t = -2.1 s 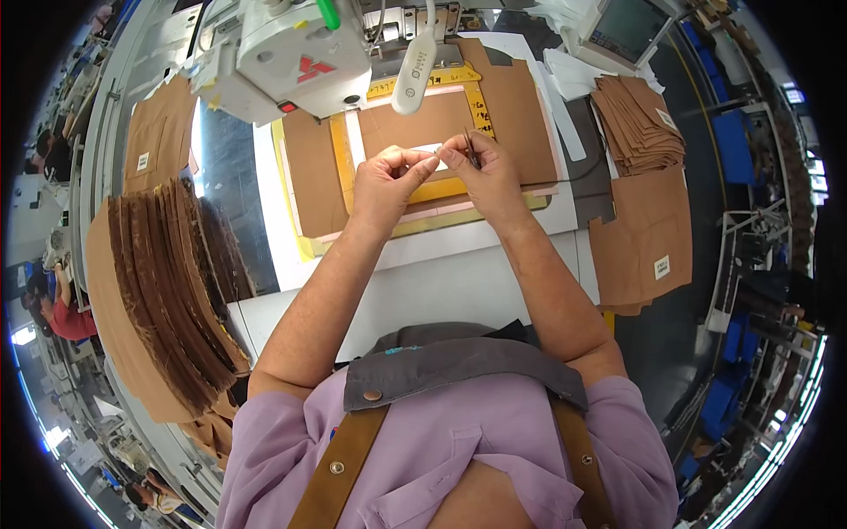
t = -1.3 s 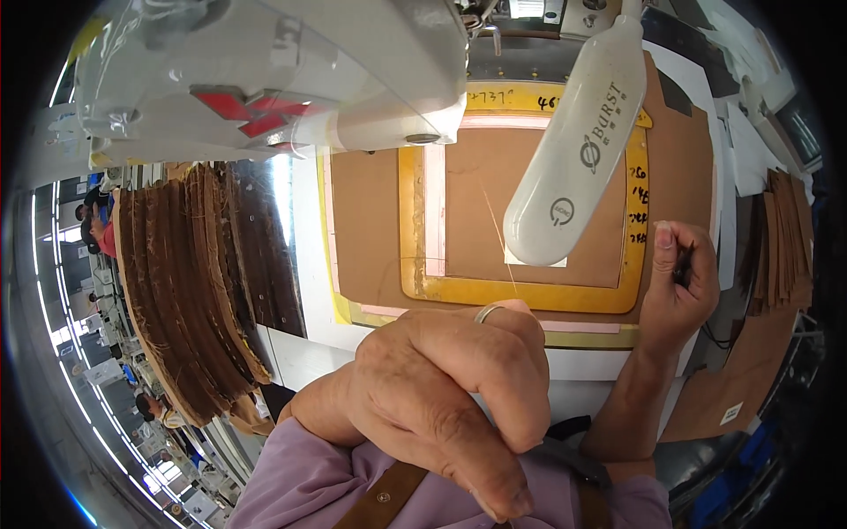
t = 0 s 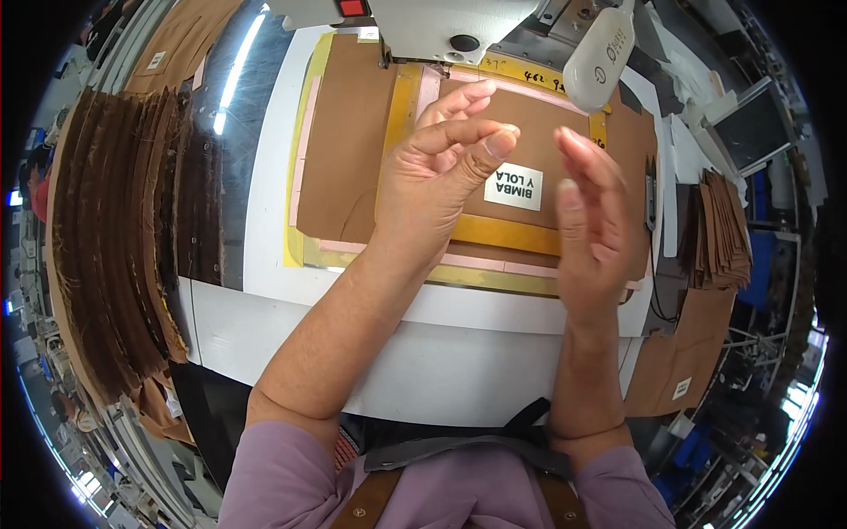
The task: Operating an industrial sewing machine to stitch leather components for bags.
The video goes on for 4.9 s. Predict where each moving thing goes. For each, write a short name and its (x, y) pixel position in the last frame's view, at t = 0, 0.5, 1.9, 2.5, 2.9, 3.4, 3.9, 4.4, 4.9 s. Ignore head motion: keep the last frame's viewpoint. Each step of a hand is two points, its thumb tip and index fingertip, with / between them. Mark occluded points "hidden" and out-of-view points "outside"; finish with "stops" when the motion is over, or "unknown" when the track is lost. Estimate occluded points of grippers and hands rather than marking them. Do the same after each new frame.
thin brown sewing thread: (513, 126) (487, 108) (477, 58) (474, 60) (474, 62) (474, 65) (468, 65) (456, 65) (456, 64)
left hand: (507, 147)/(506, 128) (465, 112)/(483, 112) (513, 143)/(516, 116) (515, 144)/(515, 118) (515, 147)/(517, 120) (517, 151)/(519, 124) (449, 113)/(447, 92) (442, 78)/(441, 72) (447, 62)/(448, 66)
right hand: (567, 182)/(576, 139) (500, 119)/(497, 115) (487, 54)/(483, 59) (481, 51)/(477, 54) (479, 53)/(478, 57) (476, 53)/(480, 59) (469, 61)/(471, 62) (467, 69)/(466, 52) (466, 65)/(466, 56)

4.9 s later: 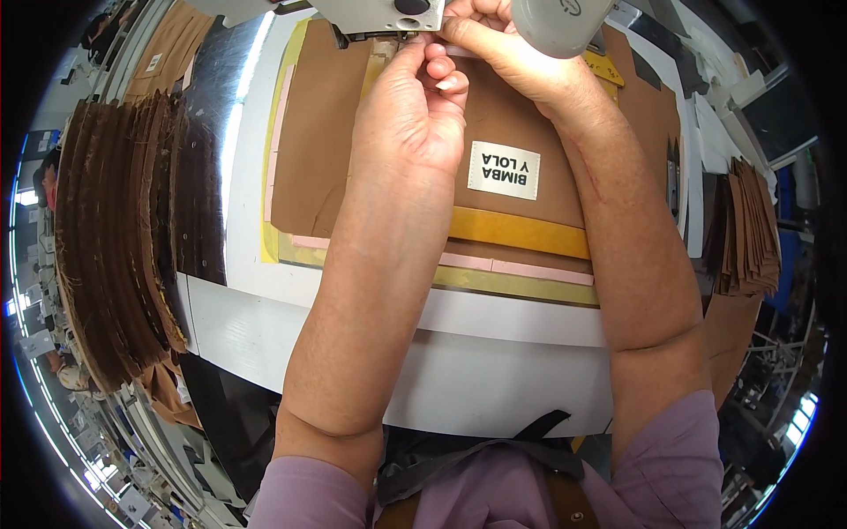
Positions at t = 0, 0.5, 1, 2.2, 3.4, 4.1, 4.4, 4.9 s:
left hand: (424, 34)/(426, 38) (427, 36)/(432, 41) (428, 32)/(437, 34) (423, 56)/(426, 60) (499, 259)/(545, 241) (413, 133)/(408, 129) (395, 106)/(391, 110) (386, 106)/(377, 109)
right hand: (446, 35)/(445, 26) (452, 27)/(450, 22) (447, 23)/(446, 22) (449, 21)/(449, 21) (505, 238)/(488, 246) (736, 178)/(751, 170) (727, 153)/(751, 149) (722, 147)/(749, 151)

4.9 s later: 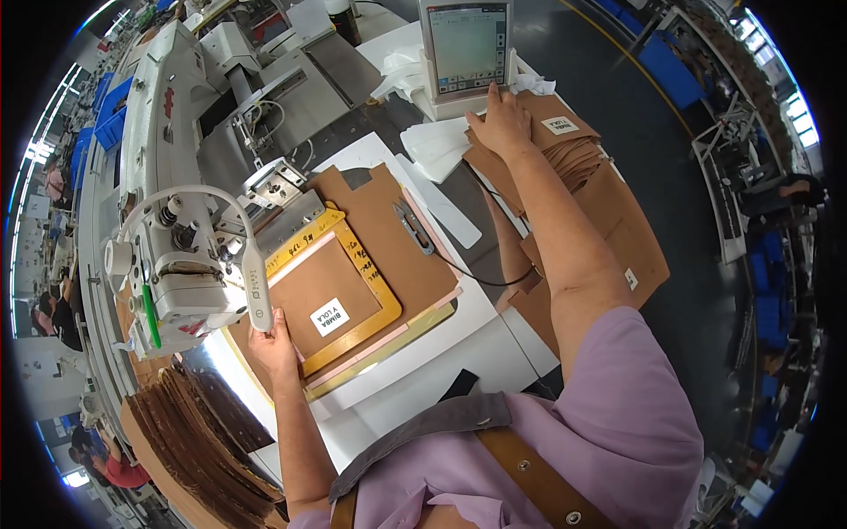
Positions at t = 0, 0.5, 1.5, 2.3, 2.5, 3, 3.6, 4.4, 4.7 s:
thin brown sewing thread: hidden hidden (301, 315) (295, 314) (293, 310) (281, 284) (281, 281) (281, 284) (285, 288)
left hand: (278, 312)/(276, 314) (284, 315)/(282, 315) (307, 323)/(304, 321) (296, 320)/(302, 317) (295, 317)/(297, 316) (274, 291)/(271, 291) (275, 290)/(271, 290) (282, 291)/(279, 290) (288, 294)/(285, 292)
right hand: (468, 117)/(494, 86) (414, 173)/(413, 150) (303, 316)/(312, 311) (298, 316)/(299, 310) (293, 307)/(295, 301) (296, 282)/(294, 274) (297, 280)/(295, 273) (293, 284)/(287, 273) (291, 290)/(287, 284)

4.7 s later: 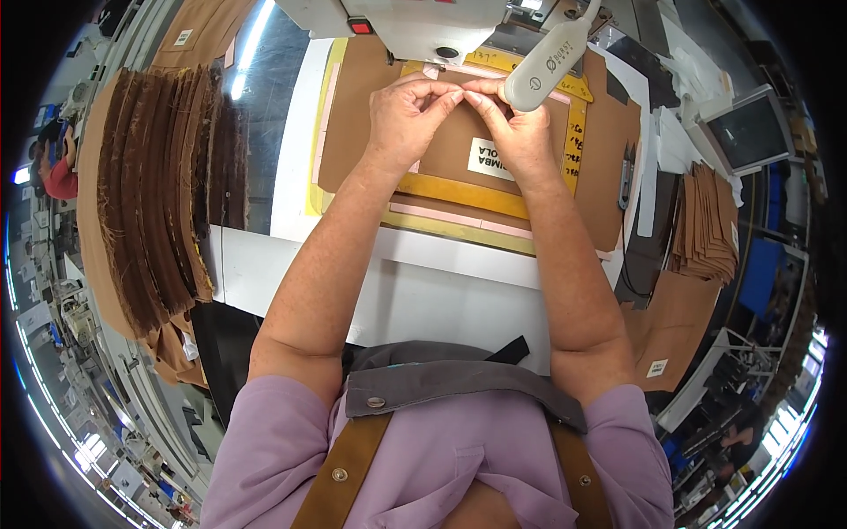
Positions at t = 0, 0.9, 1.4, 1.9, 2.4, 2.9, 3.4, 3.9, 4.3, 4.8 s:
thin brown sewing thread: (462, 89) (447, 72) stops
left hand: (460, 97)/(455, 92) (439, 77)/(431, 75) (439, 78)/(430, 73) stops
right hand: (469, 96)/(467, 87) (483, 89)/(493, 93) (483, 90)/(492, 93) (483, 90)/(493, 93) (482, 90)/(492, 93) (480, 92)/(485, 89) (454, 93)/(449, 76) (453, 95)/(450, 75) (455, 87)/(456, 72) (455, 74)/(456, 65)

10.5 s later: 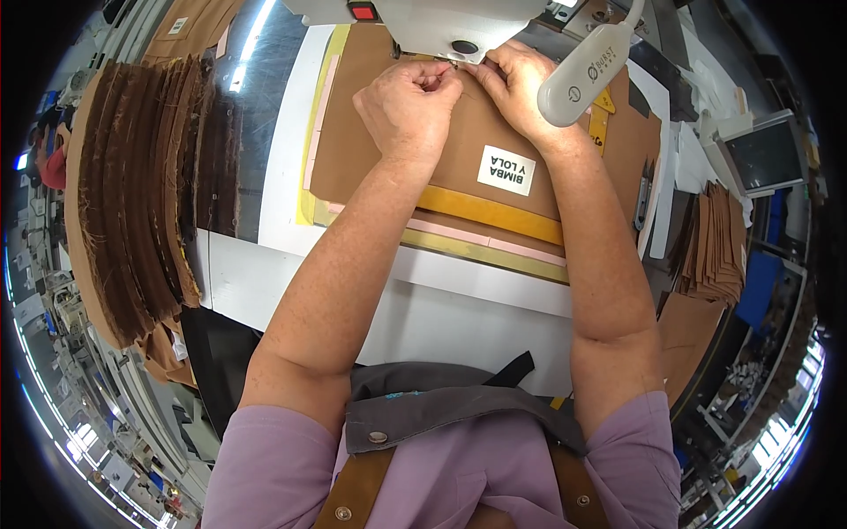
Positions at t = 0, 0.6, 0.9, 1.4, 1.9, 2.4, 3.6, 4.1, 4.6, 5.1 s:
thin brown sewing thread: (458, 66) (467, 91) (473, 88) (473, 78) (466, 62) (482, 104) (456, 82) (468, 73) stops
left hand: (447, 76)/(436, 70) (470, 105)/(461, 110) (470, 100)/(461, 97) (467, 95)/(460, 92) (448, 64)/(444, 65) (476, 172)/(471, 165) (481, 223)/(471, 228) (448, 84)/(446, 91) (447, 72)/(444, 64) (449, 74)/(443, 68)
right hand: (469, 64)/(472, 55) (471, 94)/(473, 89) (476, 87)/(479, 92) (475, 76)/(482, 80) (484, 70)/(492, 67) (482, 73)/(490, 67) stops

